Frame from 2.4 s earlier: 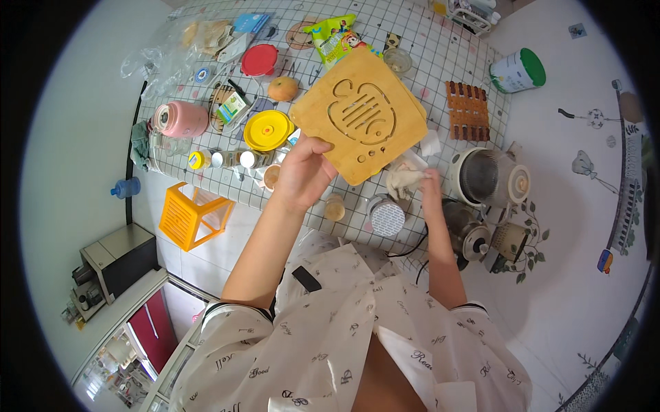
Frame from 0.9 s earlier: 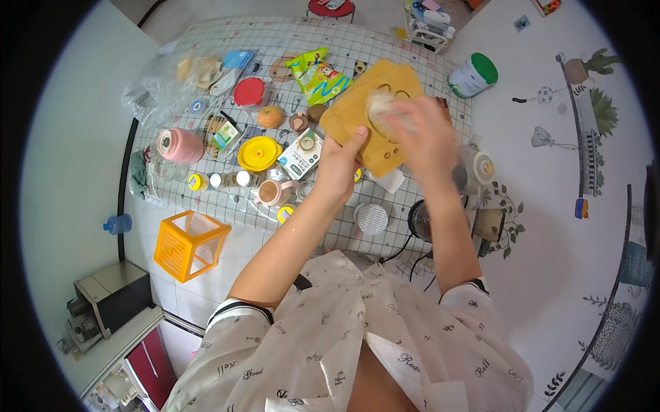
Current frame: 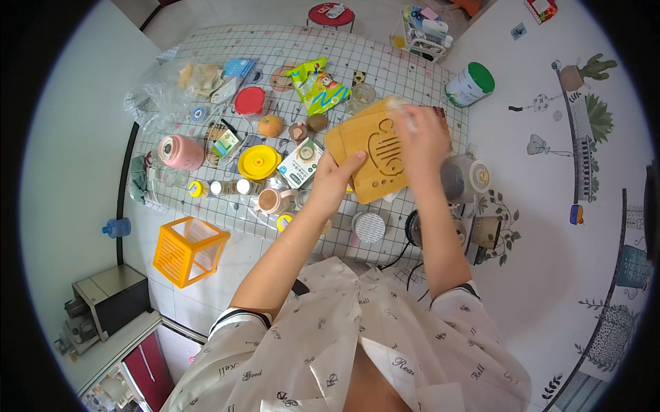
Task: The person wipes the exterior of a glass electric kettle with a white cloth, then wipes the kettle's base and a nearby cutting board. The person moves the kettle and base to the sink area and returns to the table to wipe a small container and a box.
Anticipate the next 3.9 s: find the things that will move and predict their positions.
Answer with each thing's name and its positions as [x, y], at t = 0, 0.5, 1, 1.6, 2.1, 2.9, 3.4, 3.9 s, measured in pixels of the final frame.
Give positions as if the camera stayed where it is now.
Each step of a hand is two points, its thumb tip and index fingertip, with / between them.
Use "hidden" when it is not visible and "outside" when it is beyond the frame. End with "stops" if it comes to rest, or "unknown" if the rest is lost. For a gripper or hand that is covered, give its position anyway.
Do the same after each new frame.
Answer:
bamboo trivets with fish cutout: [373, 151] [369, 150] [365, 135] [406, 116] [431, 125] [357, 42] [118, 311] [155, 380]
dark brown slatted trivet: [441, 119] [441, 119] [441, 119] [441, 119] [441, 119] [389, 86] [156, 310] [171, 360]
off-white cloth: [400, 113] [393, 112] [403, 137] [417, 212] [426, 219] [426, 218] [414, 184] [245, 144]
left hand: [362, 149]/[358, 134] [360, 150]/[356, 133] [341, 125]/[341, 115] [381, 99]/[380, 102] [419, 119]/[404, 124] [329, 42]/[319, 33] [119, 328]/[113, 329] [161, 381]/[166, 388]
right hand: [396, 117]/[399, 112] [390, 126]/[395, 119] [395, 153]/[403, 145] [414, 208]/[421, 207] [424, 220]/[432, 217] [433, 207]/[435, 207] [421, 144]/[430, 141] [213, 110]/[238, 90]

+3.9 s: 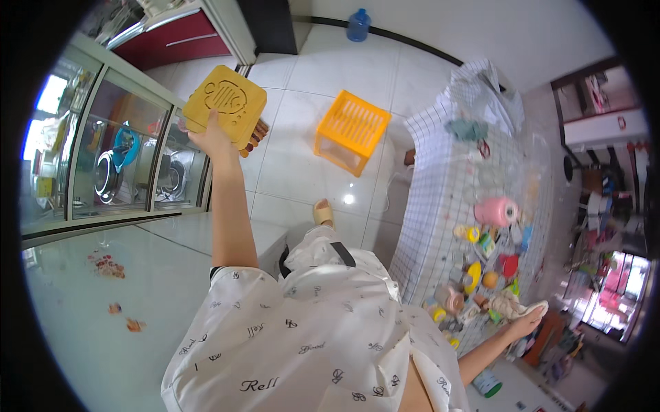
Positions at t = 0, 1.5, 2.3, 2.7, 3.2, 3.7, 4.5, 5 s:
bamboo trivets with fish cutout: [225, 105] [134, 34] [113, 27] [136, 16] [151, 7] [141, 2] hidden hidden
dark brown slatted trivet: [255, 135] [154, 47] [122, 36] [135, 30] [152, 17] [141, 12] hidden hidden
off-white cloth: [510, 306] [180, 0] [136, 1] [130, 5] [129, 9] [139, 11] hidden hidden
left hand: [216, 110]/[198, 112] [137, 50]/[133, 57] [113, 37]/[110, 42] [140, 19]/[145, 20] [155, 12]/[155, 11] [136, 16]/[140, 16] [155, 19]/[158, 17] [202, 33]/[206, 34]
right hand: [541, 307]/[539, 307] outside [135, 1]/outside [132, 2]/[134, 2] [132, 5]/[135, 4] [140, 3]/[144, 4] [169, 38]/[174, 38] [209, 62]/[215, 67]

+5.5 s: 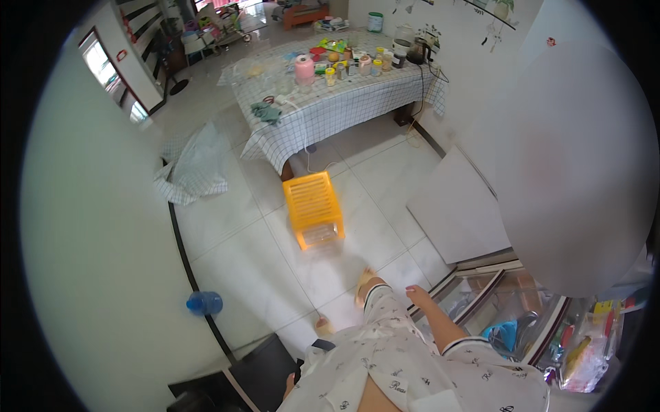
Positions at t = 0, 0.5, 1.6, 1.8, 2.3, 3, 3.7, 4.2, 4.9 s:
jar with patterned grey lid: [399, 59] [399, 59] [399, 59] [397, 47] [389, 18] [395, 32] stops
flat white rectangular box: hidden [386, 53] [386, 53] [386, 53] [386, 53] [386, 53] [386, 53] [386, 60] [380, 40]
left hand: [294, 366]/[293, 363] [314, 257]/[314, 259] [338, 134]/[336, 139] [361, 141]/[358, 145] [390, 130]/[386, 135] [403, 121]/[400, 127] [413, 130]/[410, 135] [400, 125]/[397, 130] [409, 129]/[406, 134]
right hand: [406, 294]/[407, 289] [421, 199]/[420, 199] [401, 65]/[396, 56] [403, 50]/[397, 43] [390, 20]/[391, 15] [381, 25]/[379, 24] [383, 55]/[380, 53] [390, 61]/[389, 60] [384, 42]/[387, 43]

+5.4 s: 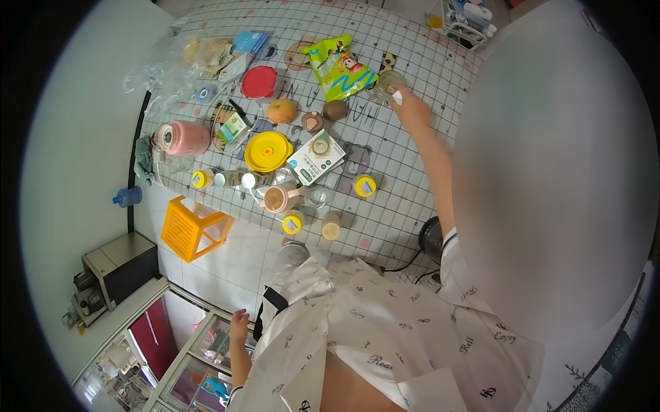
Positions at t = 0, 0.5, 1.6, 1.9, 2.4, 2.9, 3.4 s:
small white tissue: [397, 98] [411, 175] [424, 223] [374, 174] [264, 227] [149, 288] [125, 310]
clear glass cup: [390, 85] [418, 157] [430, 199] [431, 204] stops
left hand: [247, 316]/[245, 311] [246, 309]/[246, 304] [229, 285]/[230, 281] [241, 307]/[241, 302] [245, 310]/[244, 306] [230, 322]/[231, 319] [227, 332]/[230, 328]
right hand: [391, 102]/[397, 89] [410, 176]/[412, 171] [418, 211]/[430, 202] [361, 172]/[366, 158] [245, 204]/[244, 188] [145, 284]/[145, 278] [119, 306]/[126, 309]

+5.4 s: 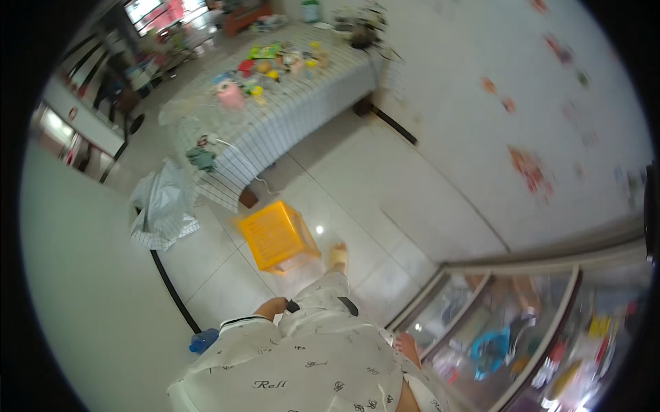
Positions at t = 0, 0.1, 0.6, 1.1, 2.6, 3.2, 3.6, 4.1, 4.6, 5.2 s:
clear cylindrical container with beige label: [323, 54] [323, 54] [323, 54] [323, 54] outside outside outside outside stops
left hand: [277, 308]/[277, 306] [284, 287]/[285, 286] [293, 202]/[294, 205] [285, 173]/[287, 178] [293, 44]/[291, 45] [305, 2]/[297, 6] outside/[292, 4] outside/[290, 4] outside/[288, 2] outside
right hand: [387, 336]/[387, 334] [397, 319]/[398, 318] [375, 168]/[374, 168] [332, 71]/[340, 59] [312, 3]/outside outside outside outside outside outside

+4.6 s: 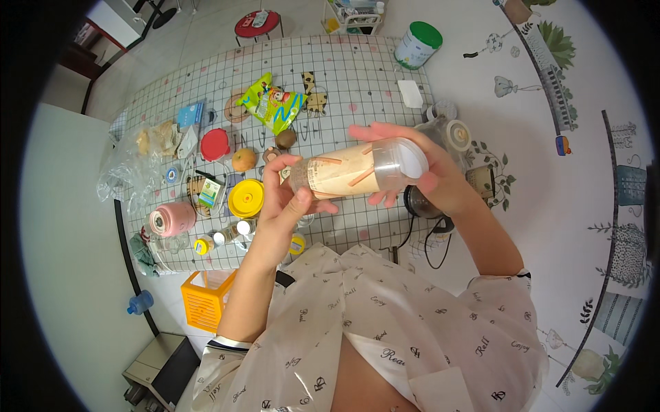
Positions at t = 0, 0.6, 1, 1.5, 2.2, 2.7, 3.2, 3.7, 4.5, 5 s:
jar with patterned grey lid: [442, 111] [442, 111] [442, 111] [442, 111] [442, 111] [442, 111] [442, 111] [442, 111] [417, 96] [424, 111]
flat white rectangular box: [409, 94] [409, 94] [409, 94] [409, 94] [409, 94] [409, 94] [402, 94] [396, 90] stops
clear cylindrical container with beige label: [351, 171] [351, 174] [360, 180] [354, 168] [435, 91] [424, 91] [415, 77] [440, 106] hidden hidden
left hand: [305, 184]/[298, 157] [308, 193]/[296, 158] [319, 197]/[309, 164] [320, 183]/[300, 150] [261, 222]/[239, 208] [268, 218]/[247, 205] [275, 216]/[255, 203] [274, 219]/[254, 206] [273, 228]/[252, 214] [269, 241]/[248, 227]
right hand: [426, 184]/[374, 127] [390, 213]/[389, 132] [413, 224]/[390, 134] [380, 188]/[379, 141] [440, 89]/[450, 87] [431, 91]/[436, 88] [427, 78]/[425, 78] [443, 111]/[446, 98] [424, 113]/[418, 85] [432, 123]/[429, 97]

